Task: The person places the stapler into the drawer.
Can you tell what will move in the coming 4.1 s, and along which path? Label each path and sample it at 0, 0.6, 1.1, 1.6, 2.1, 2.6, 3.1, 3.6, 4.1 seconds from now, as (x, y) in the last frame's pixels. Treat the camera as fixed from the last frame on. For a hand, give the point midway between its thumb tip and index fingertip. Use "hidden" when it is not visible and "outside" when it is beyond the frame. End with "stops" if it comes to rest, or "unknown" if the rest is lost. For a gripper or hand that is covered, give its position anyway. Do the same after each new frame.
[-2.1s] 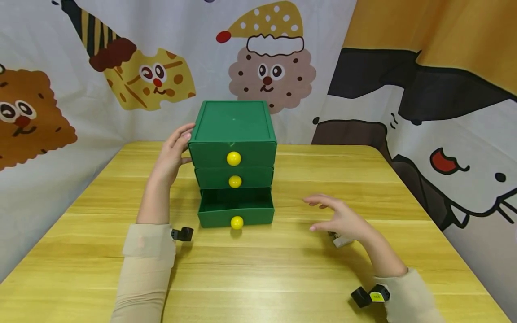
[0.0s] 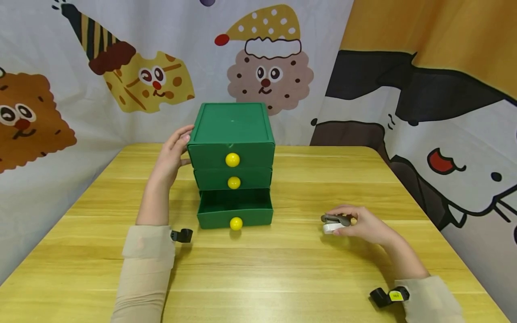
small gray and white stapler: (337, 223) (314, 210) (295, 199) (273, 196) (260, 195) (248, 204) stops
right hand: (332, 225) (309, 211) (288, 201) (269, 196) (255, 195) (253, 199) (242, 216) (236, 224) (235, 226)

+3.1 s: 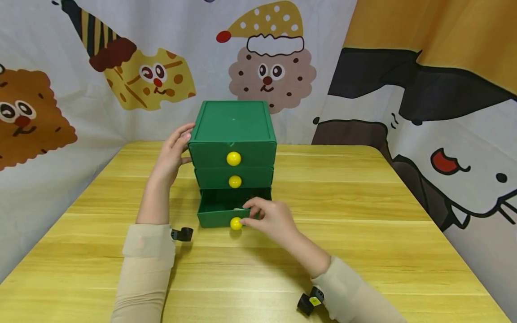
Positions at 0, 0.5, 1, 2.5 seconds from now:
green drawer with yellow knob: (236, 214) (236, 213) (236, 213) (236, 196)
right hand: (243, 216) (237, 224) (236, 225) (236, 201)

